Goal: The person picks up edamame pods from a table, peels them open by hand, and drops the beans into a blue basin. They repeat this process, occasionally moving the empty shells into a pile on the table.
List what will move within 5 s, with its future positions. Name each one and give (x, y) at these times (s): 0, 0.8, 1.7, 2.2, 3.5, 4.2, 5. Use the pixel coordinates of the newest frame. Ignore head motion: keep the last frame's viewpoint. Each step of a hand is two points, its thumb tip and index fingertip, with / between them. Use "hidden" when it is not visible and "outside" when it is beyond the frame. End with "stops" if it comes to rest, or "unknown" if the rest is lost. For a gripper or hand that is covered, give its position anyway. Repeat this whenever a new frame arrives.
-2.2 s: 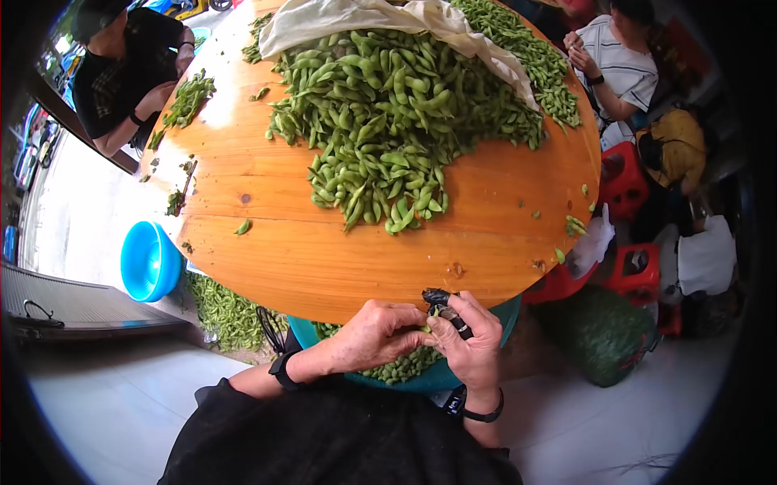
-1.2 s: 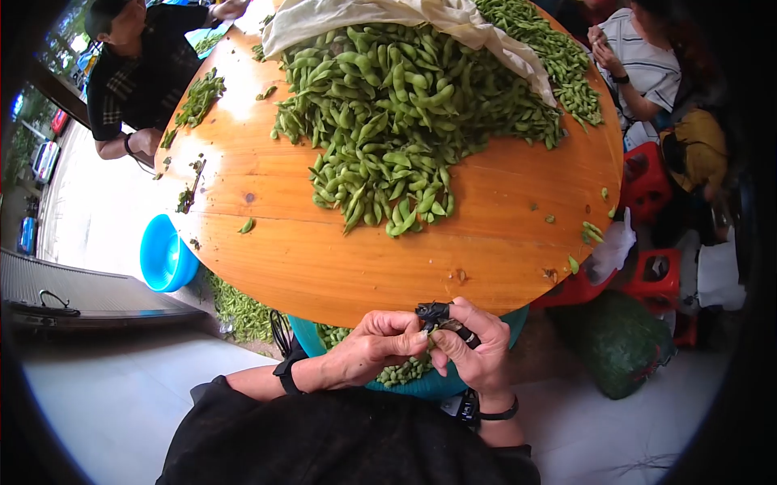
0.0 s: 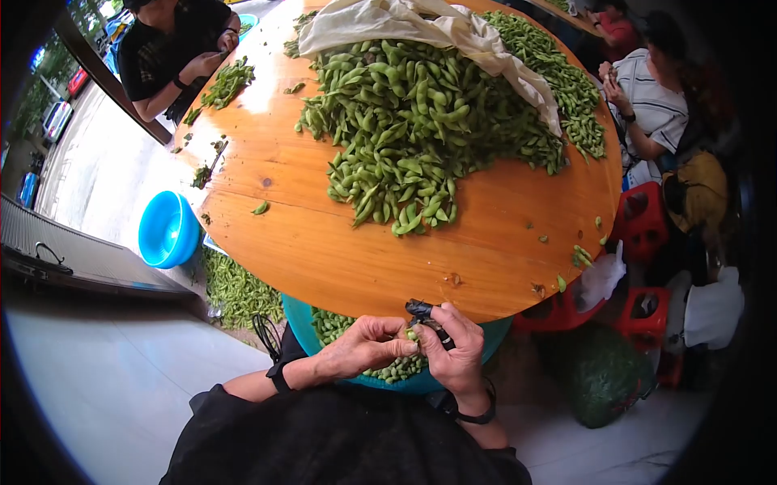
green edamame pod: (412, 335) (413, 334) (475, 350) hidden hidden hidden hidden
left hand: (417, 344)/(400, 355) (417, 331)/(417, 345) (393, 380)/(399, 373) (403, 226)/(408, 215) (407, 318)/(411, 316) (413, 306)/(415, 325) (419, 308)/(413, 324)
right hand: (417, 326)/(423, 311) (428, 325)/(426, 308) (489, 335)/(487, 325) (507, 316)/(509, 303) (432, 320)/(423, 312) (426, 322)/(427, 307) (445, 315)/(436, 305)

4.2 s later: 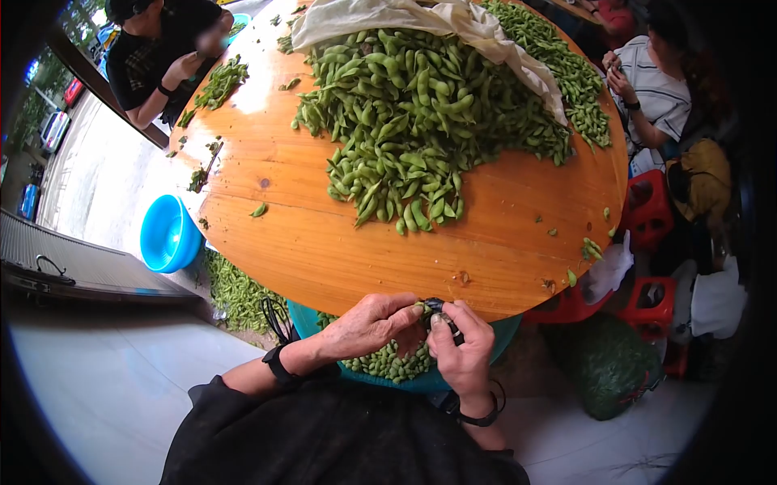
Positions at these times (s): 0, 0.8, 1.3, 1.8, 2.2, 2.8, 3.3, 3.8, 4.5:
green edamame pod: (424, 309) (439, 316) (426, 317) (432, 313) (432, 318) hidden hidden hidden hidden
green edamame pod: hidden hidden hidden hidden hidden hidden (443, 297) (436, 308) (435, 311)
left hand: (420, 308)/(423, 327) (427, 310)/(421, 326) (428, 321)/(418, 342) (428, 320)/(419, 339) (422, 323)/(424, 334) (399, 222)/(418, 211) (434, 307)/(426, 302) (428, 317)/(420, 315) (439, 317)/(430, 315)
right hand: (434, 324)/(435, 309) (454, 317)/(445, 306) (438, 322)/(440, 311) (443, 320)/(438, 308) (437, 325)/(440, 314) (568, 334)/(575, 327) (460, 316)/(452, 293) (446, 317)/(438, 300) (444, 325)/(446, 312)

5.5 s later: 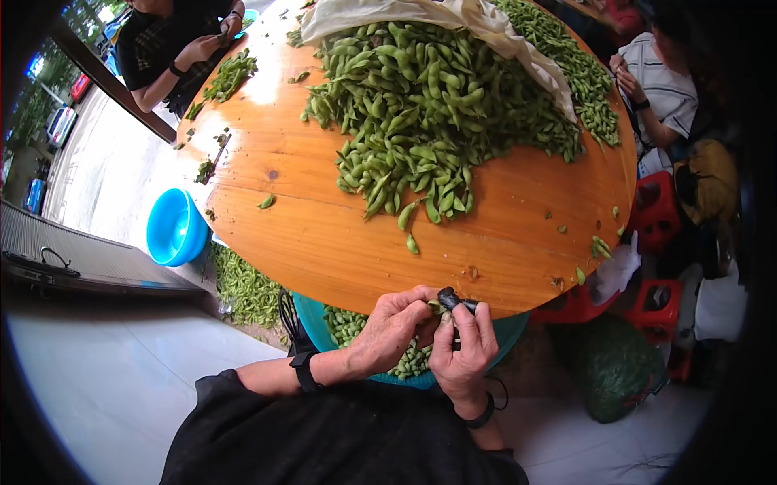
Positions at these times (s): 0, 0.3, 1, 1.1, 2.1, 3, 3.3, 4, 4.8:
green edamame pod: (437, 308) (517, 333) hidden hidden hidden hidden hidden hidden hidden
green edamame pod: (413, 245) (413, 245) (443, 305) (438, 308) hidden hidden hidden hidden hidden
green edamame pod: (406, 216) (406, 216) (406, 216) (406, 216) (406, 216) (406, 216) (411, 207) (432, 286) (435, 300)
left hand: (430, 307)/(450, 300) (430, 337)/(451, 325) (437, 314)/(434, 301) (434, 315)/(430, 298) (406, 334)/(415, 332) (337, 241)/(332, 224) (410, 232)/(406, 210) (418, 294)/(412, 288) (432, 316)/(428, 304)
right hand: (451, 314)/(453, 300) (530, 338)/(531, 330) (456, 322)/(450, 308) (450, 323)/(445, 309) (488, 328)/(492, 309) (518, 325)/(522, 315) (495, 323)/(498, 311) (441, 301)/(429, 282) (449, 306)/(440, 293)

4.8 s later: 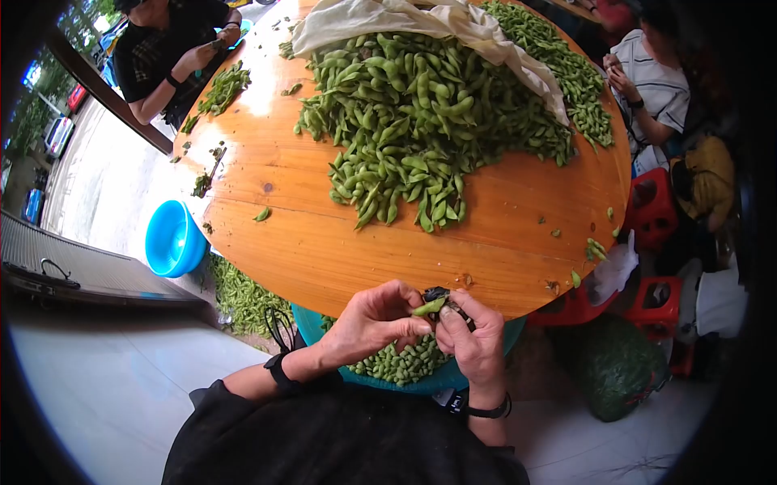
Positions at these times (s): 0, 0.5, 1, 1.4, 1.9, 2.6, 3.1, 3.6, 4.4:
green edamame pod: (429, 308) (425, 313) (415, 310) (515, 381) hidden hidden hidden hidden hidden
bunch of green edamame pods: (441, 202) (441, 202) (441, 202) (441, 202) (439, 203) (388, 232) (392, 241) stops
green edamame pod: hidden hidden hidden hidden hidden hidden (461, 289) (426, 298) (431, 325)
left hand: (425, 324)/(422, 312) (417, 304)/(416, 327) (410, 318)/(428, 314) (394, 376)/(408, 370) (450, 199)/(461, 170) (462, 268)/(471, 250) (455, 298)/(457, 283) (414, 315)/(410, 304) (420, 323)/(426, 314)
right hand: (443, 314)/(434, 301) (434, 323)/(433, 313) (427, 321)/(430, 308) (533, 382)/(531, 369) (557, 350)/(559, 339) (526, 344)/(529, 330) (480, 329)/(473, 310) (432, 314)/(419, 298) (439, 331)/(429, 316)

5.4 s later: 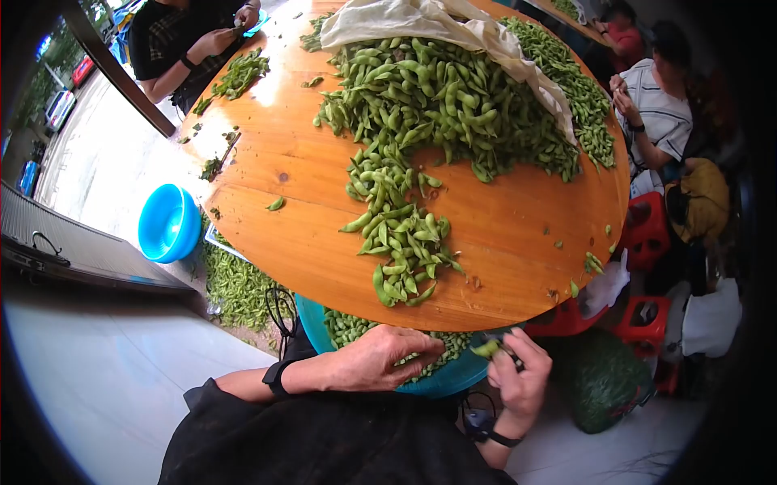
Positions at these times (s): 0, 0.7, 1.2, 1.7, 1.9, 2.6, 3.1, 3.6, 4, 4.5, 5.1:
green edamame pod: hidden (449, 293) (463, 285) (471, 294) (460, 295) (473, 311) (468, 308) (469, 309) (464, 310) (477, 350) hidden
left hand: (425, 367)/(440, 352) (435, 306)/(441, 290) (453, 301)/(451, 291) (472, 310)/(462, 321) (472, 316)/(452, 319) (463, 320)/(460, 332) (461, 323)/(452, 327) (464, 321)/(448, 312) (445, 332)/(447, 317) (441, 350)/(456, 326) (461, 348)/(461, 339)
right hand: (494, 356)/(495, 348) (456, 321)/(452, 307) (471, 311)/(466, 294) (481, 317)/(475, 305) (476, 321)/(468, 309) (486, 320)/(480, 311) (471, 330)/(465, 312) (470, 325)/(463, 319) (470, 326)/(472, 320) (489, 361)/(491, 352) (484, 350)/(481, 341)

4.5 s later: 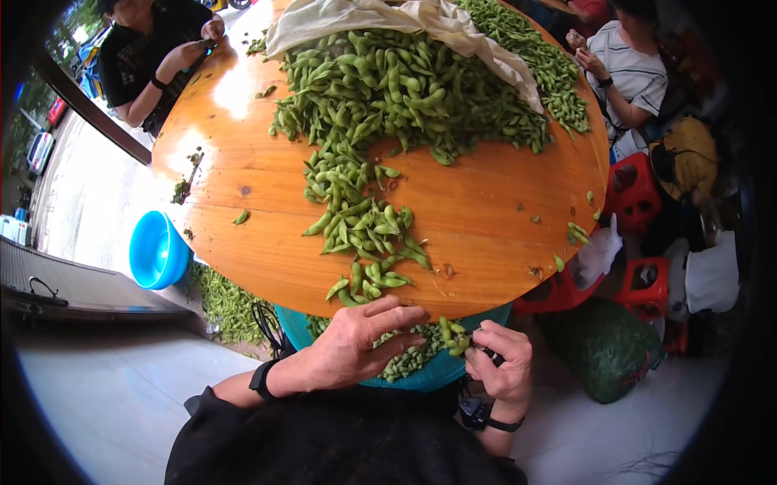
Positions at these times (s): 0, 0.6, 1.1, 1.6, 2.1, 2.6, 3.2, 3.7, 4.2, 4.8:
green edamame pod: hidden (450, 326) (442, 325) (442, 326) (450, 343) (453, 314) (448, 320) (454, 312) (452, 300) (453, 296)
left hand: (413, 344)/(425, 318) (436, 340)/(436, 330) (430, 336)/(427, 327) (433, 339)/(425, 331) (439, 347)/(435, 358) (445, 332)/(438, 325) (448, 342)/(434, 335) (433, 322)/(451, 312) (426, 302)/(448, 293) (439, 299)/(456, 295)
right hand: (470, 350)/(471, 341) (463, 339)/(460, 329) (453, 339)/(442, 322) (454, 342)/(445, 331) (463, 343)/(454, 335) (449, 343)/(448, 332) (446, 345)/(442, 335) (451, 337)/(448, 325) (441, 321)/(444, 305) (452, 322)/(451, 306)

